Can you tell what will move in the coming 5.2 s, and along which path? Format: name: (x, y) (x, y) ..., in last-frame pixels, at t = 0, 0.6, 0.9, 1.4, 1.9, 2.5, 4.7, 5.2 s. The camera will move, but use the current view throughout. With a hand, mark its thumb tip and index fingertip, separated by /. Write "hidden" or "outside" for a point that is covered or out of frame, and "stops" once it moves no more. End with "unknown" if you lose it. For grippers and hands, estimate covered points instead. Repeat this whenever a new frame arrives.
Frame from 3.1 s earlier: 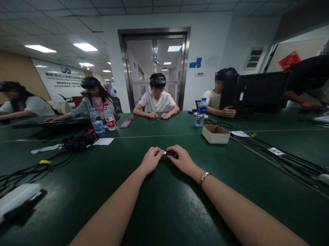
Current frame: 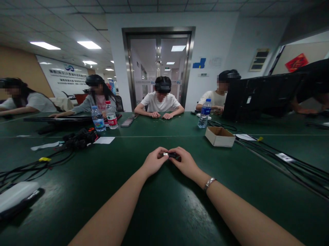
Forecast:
left hand: (168, 155)/(168, 153) (168, 155)/(168, 152) (166, 150)/(165, 158) (167, 153)/(167, 154) (166, 148)/(164, 159) (167, 153)/(166, 157) (138, 166)/(143, 163) (166, 164)/(171, 160)

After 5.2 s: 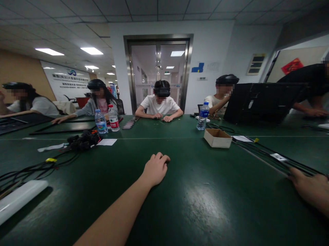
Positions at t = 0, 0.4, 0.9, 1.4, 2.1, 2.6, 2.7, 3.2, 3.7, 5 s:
black USB adapter: hidden hidden (167, 159) (169, 159) (170, 152) (173, 149) (173, 150) (172, 150) stops
left hand: (167, 164)/(171, 160) (167, 163)/(171, 159) (165, 145)/(164, 144) (166, 145)/(164, 140) (163, 146)/(159, 144) (167, 151)/(165, 149) stops

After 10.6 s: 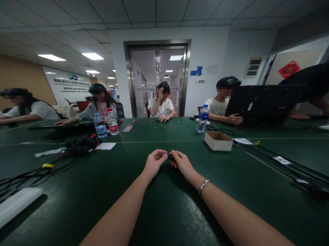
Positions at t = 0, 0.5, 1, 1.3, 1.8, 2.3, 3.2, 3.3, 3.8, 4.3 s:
left hand: (169, 157)/(167, 153) (165, 153)/(164, 151) (166, 154)/(166, 151) (167, 154)/(166, 152) (166, 152)/(162, 159) (164, 150)/(162, 162) (164, 153)/(162, 159) (164, 154)/(163, 158) (164, 158)/(165, 155) (164, 155)/(163, 156)
right hand: (171, 150)/(169, 156) (169, 155)/(169, 153) (172, 150)/(169, 156) (168, 156)/(168, 153) (168, 161)/(167, 155) (169, 163)/(164, 157) (171, 162)/(166, 156) (171, 162)/(166, 156) stops

